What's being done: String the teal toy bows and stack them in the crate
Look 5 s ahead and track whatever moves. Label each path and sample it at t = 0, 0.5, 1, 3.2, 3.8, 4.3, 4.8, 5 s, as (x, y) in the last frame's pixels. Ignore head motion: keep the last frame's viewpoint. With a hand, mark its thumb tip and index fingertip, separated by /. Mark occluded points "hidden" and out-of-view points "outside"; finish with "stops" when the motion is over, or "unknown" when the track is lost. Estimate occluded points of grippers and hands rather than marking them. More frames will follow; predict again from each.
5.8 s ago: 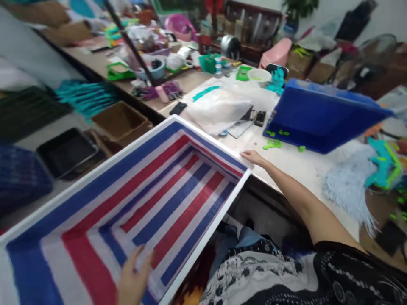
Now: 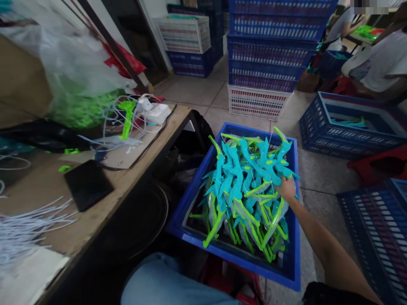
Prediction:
teal toy bow with green limbs: (279, 165) (272, 163) (288, 190) (262, 223) (256, 234) (267, 231) (255, 229) (249, 252)
right hand: (277, 186)/(282, 178) (275, 183)/(282, 176) (291, 219)/(295, 207) (275, 216)/(275, 213) (262, 238)/(263, 240) (264, 271)/(262, 252) (264, 274)/(255, 251) outside/(253, 279)

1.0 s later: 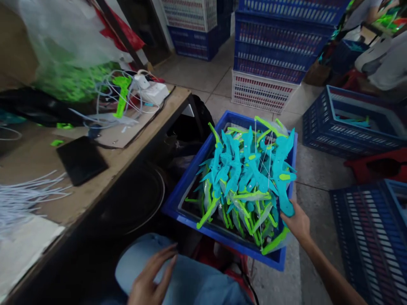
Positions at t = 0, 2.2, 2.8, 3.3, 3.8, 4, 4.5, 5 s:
teal toy bow with green limbs: (282, 182) (254, 212) (246, 223) (257, 221) (246, 217) (238, 237) (229, 251) (230, 203)
left hand: (184, 256)/(187, 248) (253, 258)/(259, 247) (240, 276)/(245, 267) outside/(249, 275) (209, 221)/(206, 217) (208, 215)/(208, 213) (195, 214)/(200, 215) (202, 221)/(202, 220)
right hand: (282, 209)/(287, 199) (266, 205)/(267, 203) (252, 224)/(253, 226) (251, 252)/(251, 236) (251, 255)/(244, 235) (251, 283)/(240, 259) (248, 293)/(235, 281) (223, 228)/(223, 219)

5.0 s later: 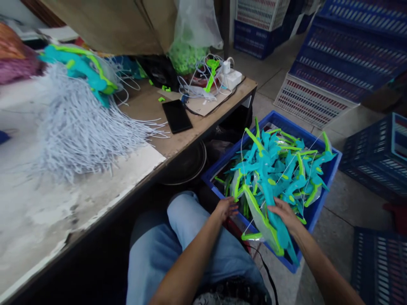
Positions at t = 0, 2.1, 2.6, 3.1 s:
teal toy bow with green limbs: (268, 191) (208, 154) stops
right hand: (266, 206)/(262, 201) (283, 189)/(293, 192) (283, 196)/(295, 192) unknown

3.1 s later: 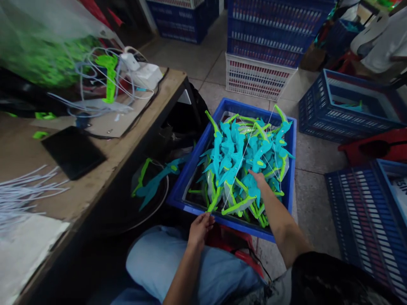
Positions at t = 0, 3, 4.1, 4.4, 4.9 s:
teal toy bow without cap: hidden (261, 139) outside outside outside
teal toy bow with green cap: hidden (287, 127) outside outside outside

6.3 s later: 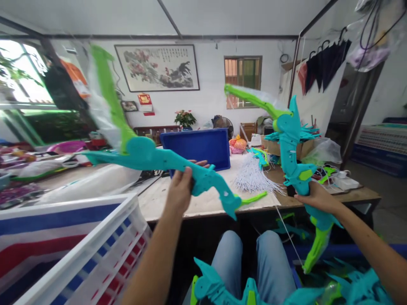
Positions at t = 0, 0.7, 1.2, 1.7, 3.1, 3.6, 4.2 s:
teal toy bow with green cap: (251, 295) (251, 295) (251, 295) (251, 295) outside outside outside
teal toy bow without cap: (194, 174) (191, 191) (248, 249) (252, 273) (252, 273) (252, 273) (245, 297)
teal toy bow with green cap: (299, 176) (350, 177) (272, 194) (241, 235) (243, 246) (243, 246) (245, 236)
left hand: (193, 166)/(195, 163) (208, 192)/(201, 187) (263, 267)/(266, 254) (207, 293)/(206, 282) outside outside outside/(240, 275)
right hand: (293, 196)/(296, 195) (325, 182)/(331, 189) (278, 208)/(284, 199) (255, 243)/(252, 235) outside (222, 286)/(221, 272) (255, 246)/(247, 230)

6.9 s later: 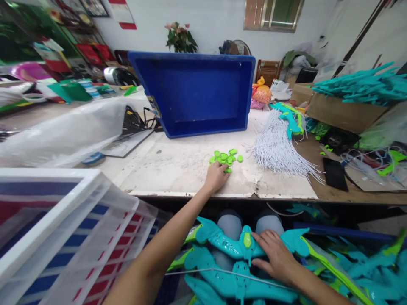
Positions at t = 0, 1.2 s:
teal toy bow with green cap: (247, 243) (251, 232)
left hand: (227, 173)/(228, 168) (213, 166)/(214, 166)
right hand: (253, 261)/(249, 234) (258, 245)/(250, 221)

